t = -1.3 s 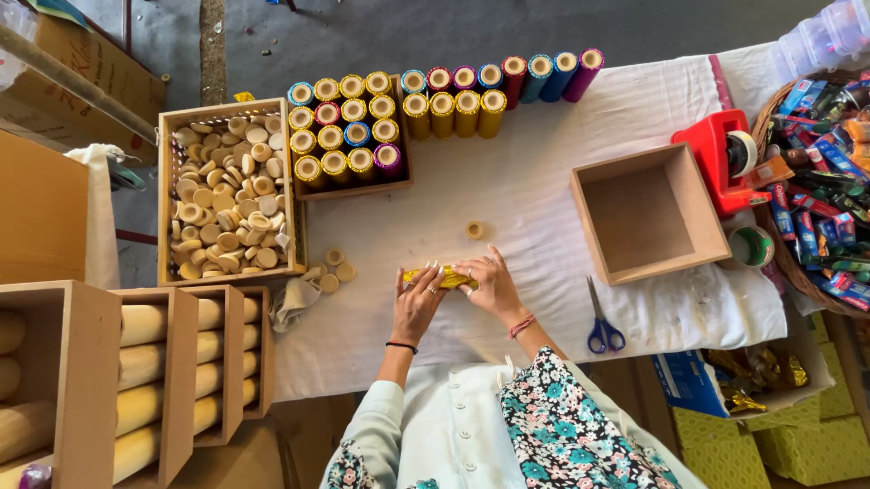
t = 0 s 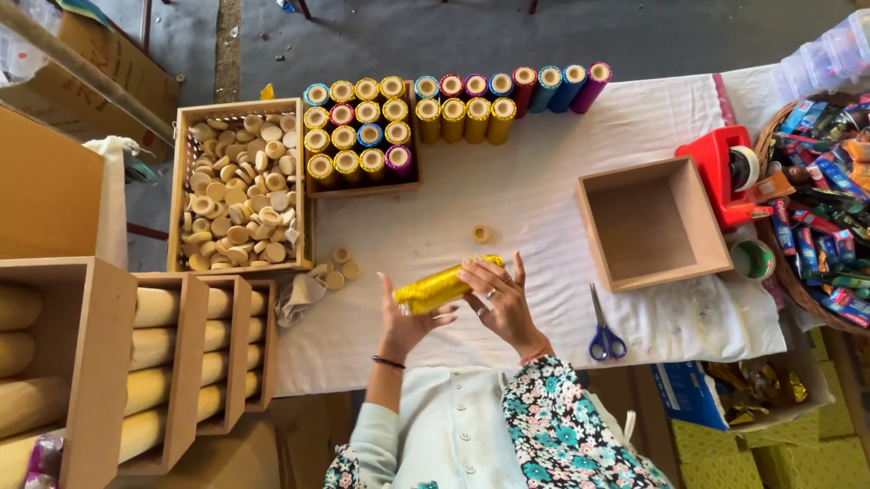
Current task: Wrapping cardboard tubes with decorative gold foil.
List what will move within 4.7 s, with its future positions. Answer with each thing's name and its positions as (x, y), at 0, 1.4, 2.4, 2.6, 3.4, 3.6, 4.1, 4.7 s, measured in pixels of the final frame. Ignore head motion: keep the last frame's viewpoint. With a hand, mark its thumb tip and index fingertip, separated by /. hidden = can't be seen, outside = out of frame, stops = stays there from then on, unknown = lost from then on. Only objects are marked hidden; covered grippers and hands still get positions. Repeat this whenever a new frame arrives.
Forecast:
gold foil-wrapped tube: (446, 285) (464, 329) (463, 349) (458, 342) (460, 330) (461, 337) (470, 347) (480, 298)
left hand: (380, 275)/(444, 279) (482, 345)/(469, 315) (463, 358)/(480, 341) (455, 348)/(481, 336) (480, 346)/(460, 317) (483, 353)/(465, 325) (487, 358)/(479, 338) (488, 347)/(462, 279)
right hand: (462, 295)/(460, 273) (466, 315)/(482, 278) (469, 321)/(462, 307) (468, 314)/(464, 301) (477, 320)/(483, 311) (476, 331)/(480, 325) (476, 317)/(481, 314) (489, 275)/(477, 279)

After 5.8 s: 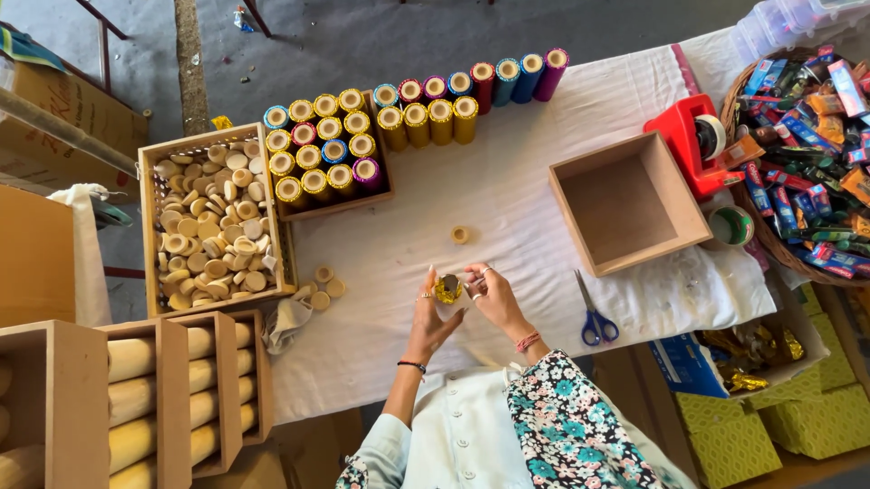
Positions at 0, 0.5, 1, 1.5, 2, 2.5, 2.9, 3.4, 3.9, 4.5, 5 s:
left hand: (462, 310)/(431, 270) (444, 302)/(445, 287) (453, 299)/(449, 294) (452, 298)/(450, 293) (455, 299)/(453, 294) (451, 293)/(411, 262) (450, 289)/(443, 262) (448, 285)/(443, 262) (444, 290)/(438, 262) (440, 283)/(444, 273) (429, 302)/(427, 274)
right hand: (467, 286)/(466, 270) (448, 311)/(446, 263) (444, 301)/(444, 270) (451, 301)/(445, 271) (453, 301)/(445, 271) (446, 303)/(445, 270) (448, 300)/(444, 267) (457, 284)/(449, 269) (455, 283)/(447, 275) (449, 281)/(451, 265) (450, 285)/(439, 275)

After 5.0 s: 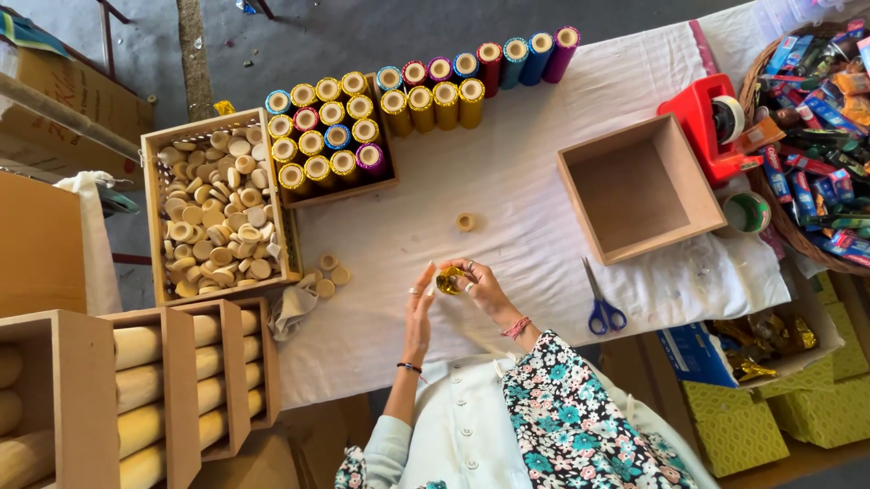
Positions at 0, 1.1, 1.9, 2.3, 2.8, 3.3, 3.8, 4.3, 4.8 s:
left hand: (431, 294)/(429, 266) (446, 277)/(446, 257) (450, 280)/(450, 261) (446, 274)/(439, 263) (457, 285)/(441, 264) (453, 279)/(442, 263) (433, 279)/(438, 278) (445, 279)/(450, 265) (444, 275)/(442, 265)
right hand: (453, 277)/(442, 267) (451, 277)/(447, 258) (457, 276)/(450, 269) (456, 292)/(449, 267) (460, 289)/(450, 265) (460, 290)/(450, 269) (462, 294)/(454, 282) (465, 296)/(454, 288) (517, 259)/(521, 244)

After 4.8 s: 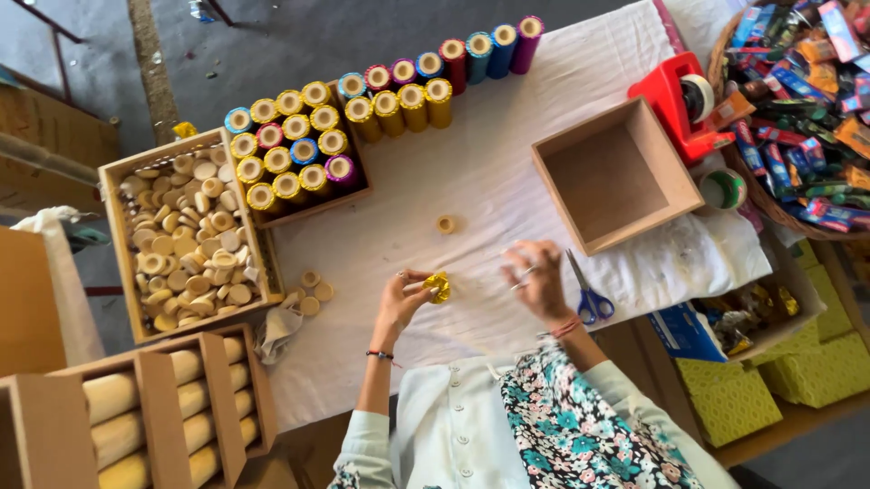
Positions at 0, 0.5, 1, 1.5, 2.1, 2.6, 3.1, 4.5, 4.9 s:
right hand: (503, 267)/(505, 253) (720, 130)/(747, 118) (712, 118)/(716, 120) (722, 109)/(723, 109) (722, 132)/(739, 126) (720, 144)/(733, 136) (482, 260)/(488, 247) (437, 277)/(441, 264) (449, 266)/(454, 269)

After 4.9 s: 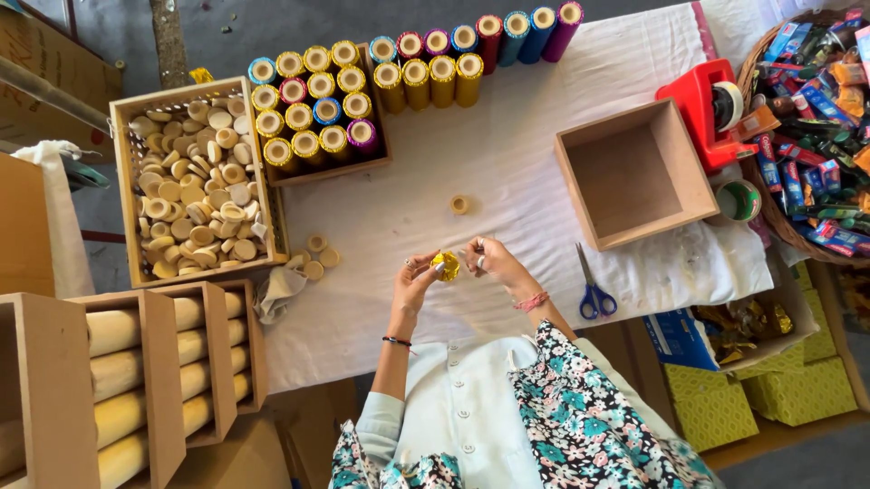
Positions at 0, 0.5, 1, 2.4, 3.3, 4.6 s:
left hand: (440, 268)/(438, 256) (420, 265)/(447, 285) (449, 272)/(429, 252) (438, 270)/(441, 256) (435, 274)/(435, 280) (437, 274)/(437, 280)
right hand: (464, 254)/(468, 258) (448, 270)/(461, 263) (489, 240)/(489, 244) (452, 272)/(447, 263) stops

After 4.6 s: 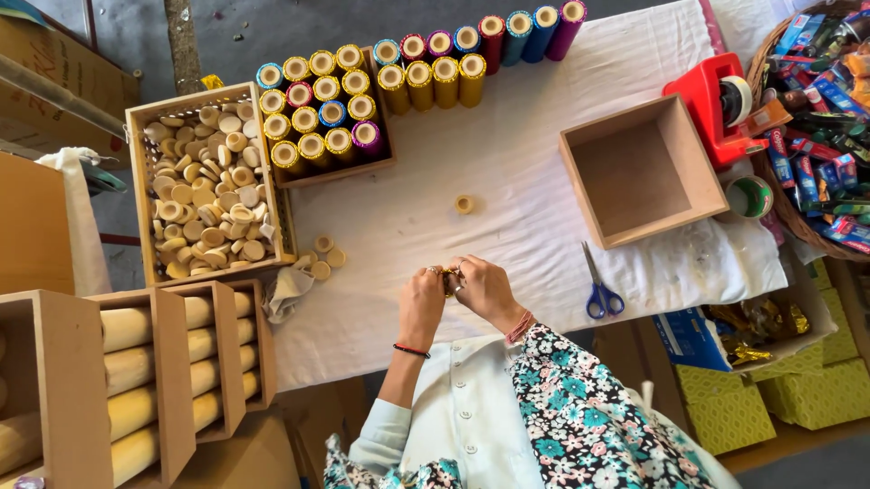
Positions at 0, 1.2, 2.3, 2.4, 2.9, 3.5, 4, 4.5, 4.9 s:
gold foil-wrapped tube: (451, 280) (440, 267) stops
round wooden cap: (465, 204) (465, 214) (440, 263) stops
left hand: (441, 273)/(440, 279) (433, 259)/(430, 252) (427, 274)/(432, 250) (428, 274)/(430, 251) (428, 271)/(429, 250) (428, 271)/(429, 250) (429, 269)/(430, 250) (420, 268)/(413, 247) (424, 288)/(408, 268)
right hand: (452, 275)/(450, 269) (470, 225)/(460, 207) (447, 275)/(440, 262) (448, 276)/(440, 264) (448, 277)/(437, 266) (450, 276)/(439, 265) (451, 277)/(439, 264) (448, 277)/(440, 253) (439, 284)/(439, 241)

